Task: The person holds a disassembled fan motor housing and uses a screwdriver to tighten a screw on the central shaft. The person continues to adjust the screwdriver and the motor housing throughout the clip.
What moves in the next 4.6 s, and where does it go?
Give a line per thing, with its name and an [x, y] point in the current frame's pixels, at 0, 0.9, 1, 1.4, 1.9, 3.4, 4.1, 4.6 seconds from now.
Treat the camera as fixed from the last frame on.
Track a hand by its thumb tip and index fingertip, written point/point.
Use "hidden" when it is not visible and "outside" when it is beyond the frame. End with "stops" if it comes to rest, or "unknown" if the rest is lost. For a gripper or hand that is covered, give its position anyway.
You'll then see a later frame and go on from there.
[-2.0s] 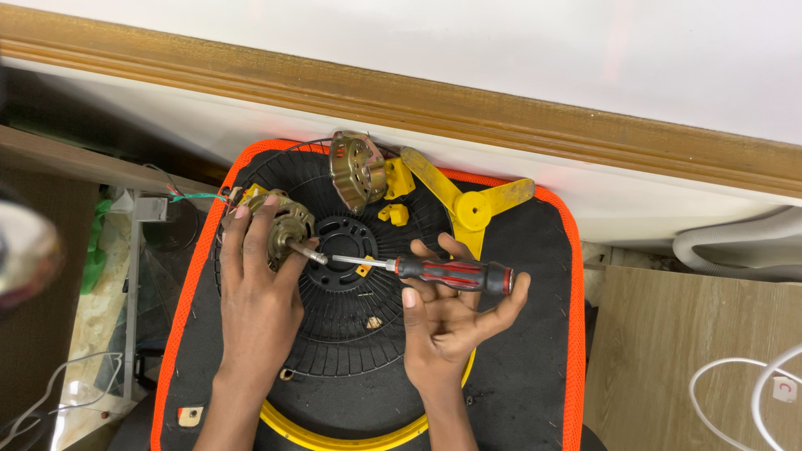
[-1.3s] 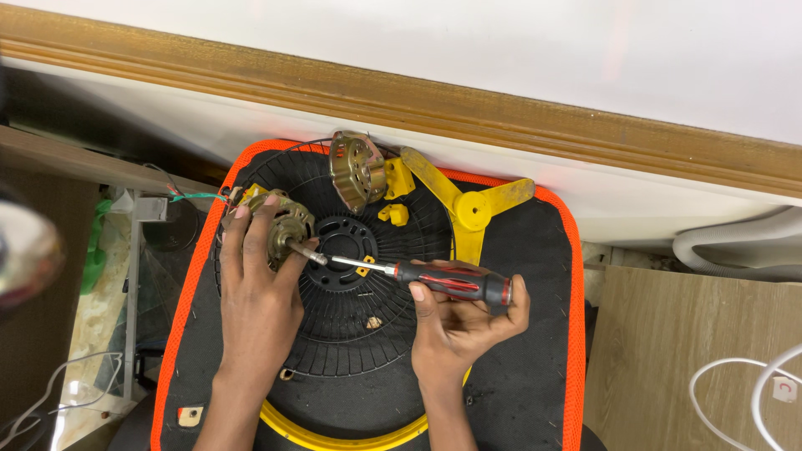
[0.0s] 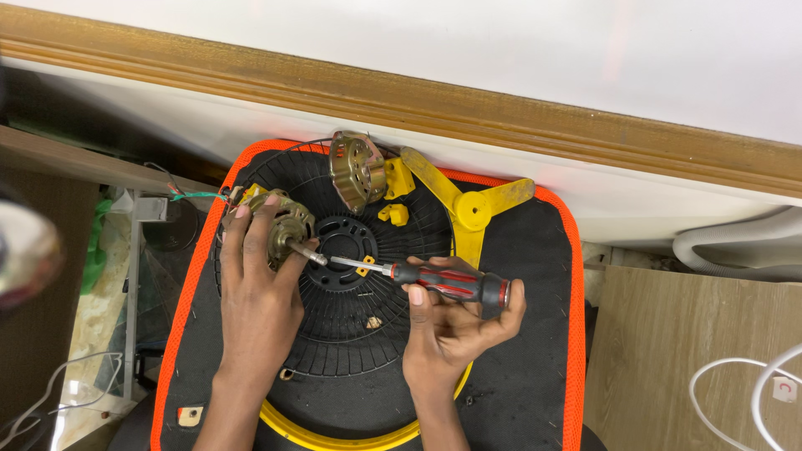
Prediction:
right hand: [415, 287]/[514, 275] [422, 287]/[516, 271] [417, 290]/[515, 274] [419, 287]/[514, 272] [420, 285]/[517, 270] [428, 283]/[512, 266] [431, 282]/[518, 267] [424, 285]/[517, 268]

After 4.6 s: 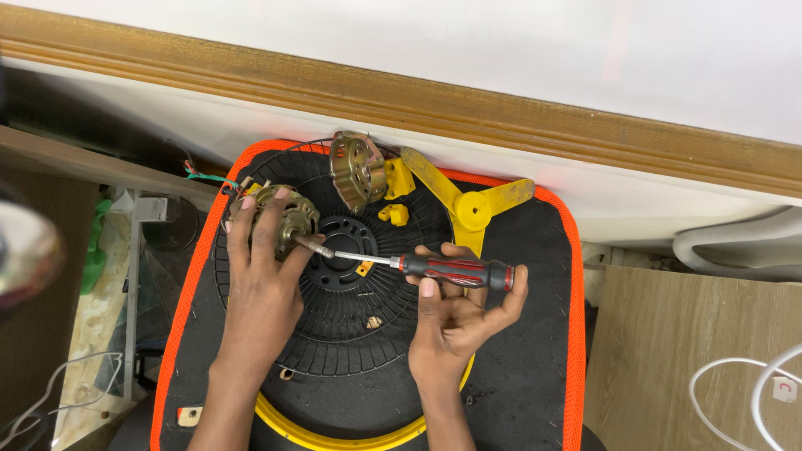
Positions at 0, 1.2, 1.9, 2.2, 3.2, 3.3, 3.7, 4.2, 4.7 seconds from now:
left hand: [284, 268]/[316, 241] [291, 264]/[304, 246] [293, 269]/[299, 221] stops

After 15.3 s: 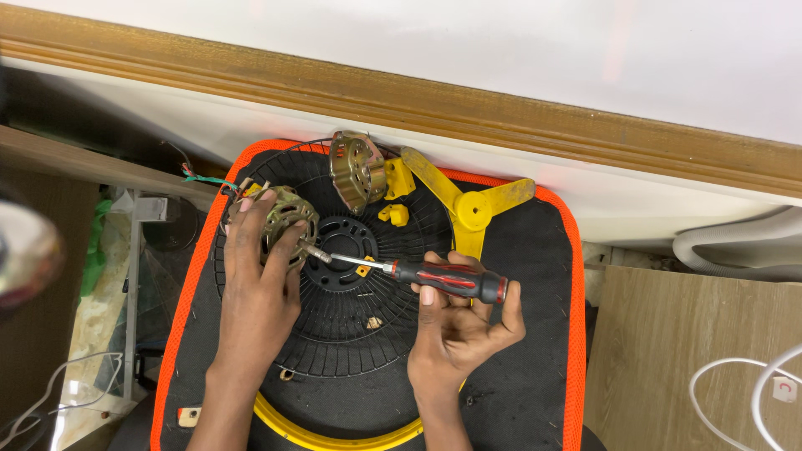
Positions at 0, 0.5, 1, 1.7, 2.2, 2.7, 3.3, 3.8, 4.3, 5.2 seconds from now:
right hand: [422, 292]/[507, 283] [419, 291]/[508, 285] [419, 289]/[512, 279] [416, 299]/[508, 292] [409, 286]/[505, 281] [408, 278]/[508, 272] [417, 288]/[509, 279] stops

